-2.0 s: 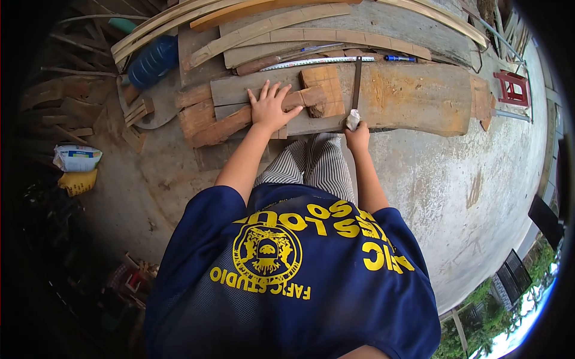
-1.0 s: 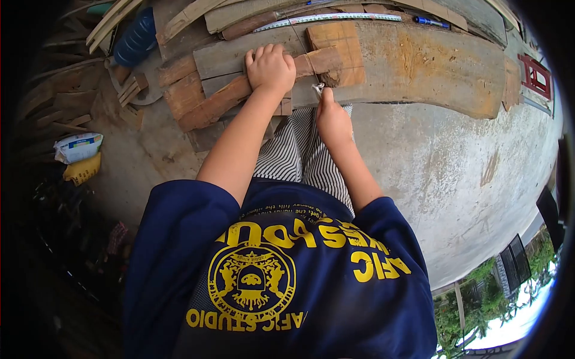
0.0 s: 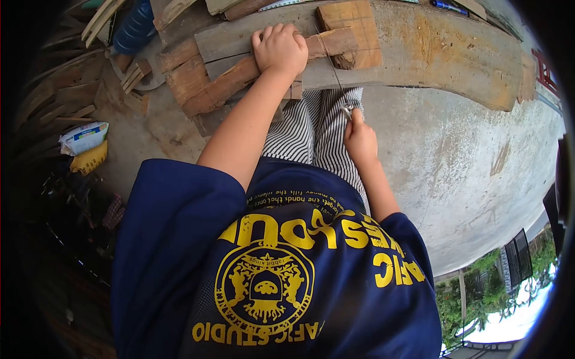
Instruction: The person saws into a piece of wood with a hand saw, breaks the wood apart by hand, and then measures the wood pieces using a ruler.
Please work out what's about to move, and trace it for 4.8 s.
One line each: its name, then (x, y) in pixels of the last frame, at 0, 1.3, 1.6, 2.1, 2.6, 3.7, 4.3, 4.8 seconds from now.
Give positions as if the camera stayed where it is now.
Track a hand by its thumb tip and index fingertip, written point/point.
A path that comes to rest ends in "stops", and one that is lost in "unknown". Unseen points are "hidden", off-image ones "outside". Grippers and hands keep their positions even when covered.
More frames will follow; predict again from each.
hand saw blade with cloth-wrapped handle: (334, 74) (332, 64) (335, 81) (324, 49) (322, 42) (335, 72) (320, 40) (325, 52)
right hand: (348, 119)/(351, 115) (347, 112)/(349, 108) (349, 125)/(352, 118) (335, 78)/(339, 76) (332, 70)/(337, 69) (348, 115)/(350, 111) (336, 78)/(340, 71) (338, 88)/(341, 84)

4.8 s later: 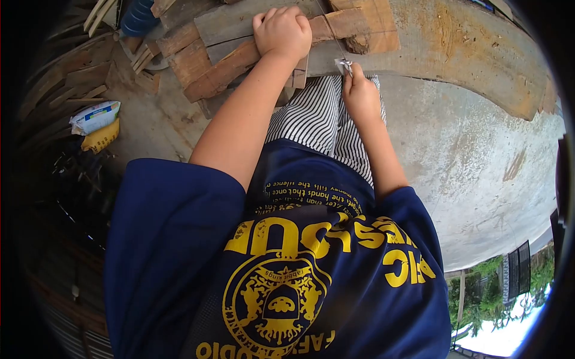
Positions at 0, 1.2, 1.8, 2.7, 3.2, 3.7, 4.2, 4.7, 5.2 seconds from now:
hand saw blade with cloth-wrapped handle: (333, 36) (351, 74) (452, 103) (326, 10) (325, 13) (330, 24) (348, 64) (339, 62) (327, 18)
right hand: (345, 75)/(350, 71) (373, 145)/(379, 141) (438, 208)/(437, 200) (341, 57)/(347, 53) (341, 68)/(350, 62) (344, 78)/(352, 75) (358, 112)/(365, 108) (351, 117)/(358, 117) (342, 65)/(353, 66)

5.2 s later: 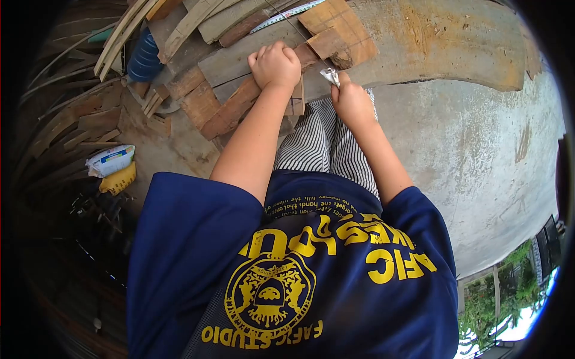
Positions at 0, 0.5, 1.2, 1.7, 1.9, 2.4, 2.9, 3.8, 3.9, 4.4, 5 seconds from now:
hand saw blade with cloth-wrapped handle: (310, 48) (310, 50) (307, 46) (313, 57) (319, 64) (320, 66) (314, 52) (336, 92) (341, 97) (410, 34) (396, 32)
long reddish-brown wood strip: (268, 76) (268, 76) (269, 74) (271, 75) (273, 73) (272, 75) (272, 75) (268, 79) (267, 80) (262, 83) (264, 108)
left hand: (283, 48)/(284, 53) (284, 49)/(285, 54) (284, 48)/(287, 52) (286, 51)/(288, 55) (286, 50)/(287, 55) (286, 51)/(288, 54) (288, 50)/(288, 54) (287, 49)/(287, 53) (289, 49)/(288, 53) (297, 45)/(292, 53) (312, 80)/(297, 76)
right hand: (331, 87)/(341, 85) (332, 88)/(341, 88) (328, 82)/(334, 75) (335, 93)/(339, 85) (342, 101)/(345, 94) (342, 103)/(344, 95) (332, 88)/(336, 83) (364, 153)/(374, 154) (378, 166)/(386, 165) (407, 79)/(419, 75) (327, 57)/(335, 62)

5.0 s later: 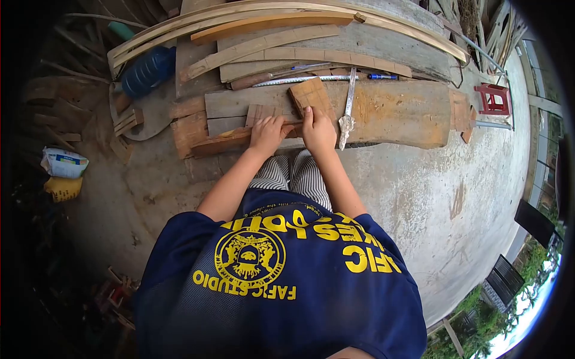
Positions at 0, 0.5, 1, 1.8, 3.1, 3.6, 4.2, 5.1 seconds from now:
long reddish-brown wood strip: (256, 136) (245, 144) (248, 151) (251, 170) (288, 169) (302, 176) (386, 182) (397, 141)
left hand: (292, 126)/(282, 122) (280, 131)/(278, 133) (294, 135)/(285, 147) (290, 161)/(285, 165) (265, 185)/(257, 165) (280, 183)/(282, 165) (376, 174)/(385, 162) (398, 114)/(399, 97)
right hand: (309, 109)/(310, 116) (292, 128)/(300, 138) (296, 134)/(306, 146) (295, 165)/(300, 168) (360, 144)/(355, 156) (361, 182)/(351, 189) (407, 209)/(398, 207) (415, 164)/(410, 163)

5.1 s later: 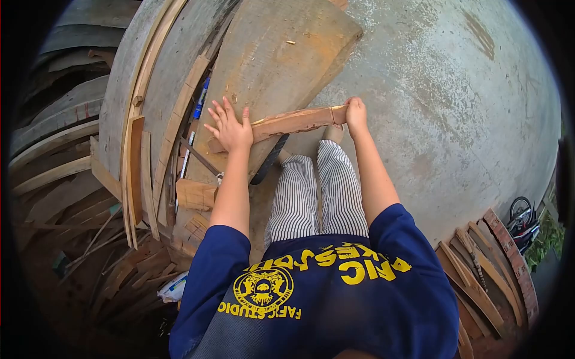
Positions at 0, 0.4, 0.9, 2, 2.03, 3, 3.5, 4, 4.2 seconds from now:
hand saw blade with cloth-wrapped handle: (207, 164) (207, 164) (207, 164) (207, 164) (207, 164) (192, 200) (196, 197) (196, 198) (189, 192)
long reddish-brown wood strip: (286, 123) (287, 124) (286, 124) (219, 205) (217, 207) (199, 225) (201, 215) stops
left hand: (246, 108)/(223, 97) (242, 119)/(232, 96) (240, 118)/(234, 93) (198, 215)/(202, 216) (196, 222)/(200, 222) (188, 206)/(179, 207) (186, 192)/(176, 191) stops
right hand: (352, 99)/(348, 102) (462, 154)/(483, 149) (351, 96)/(341, 106) (252, 135)/(251, 144) (246, 142)/(248, 148) (222, 213)/(225, 208) (230, 209)/(232, 201) (234, 213)/(231, 204) (226, 206)/(225, 199)

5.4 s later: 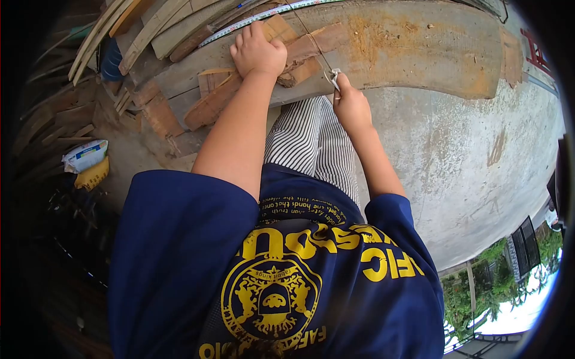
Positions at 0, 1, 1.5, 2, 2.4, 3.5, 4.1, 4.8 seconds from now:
hand saw blade with cloth-wrapped handle: (314, 43) (330, 68) (309, 35) (322, 56) (321, 52) (333, 71) (321, 53) (318, 49)
left hand: (271, 40)/(259, 23) (270, 40)/(260, 24) (270, 41)/(259, 26) (271, 41)/(259, 25) (304, 50)/(305, 27) (309, 57)/(321, 40) stops
right hand: (338, 92)/(339, 83) (352, 116)/(353, 107) (336, 90)/(335, 78) (344, 107)/(346, 96) (338, 98)/(342, 89) (349, 113)/(351, 104) (344, 100)/(346, 92) (340, 97)/(339, 82)

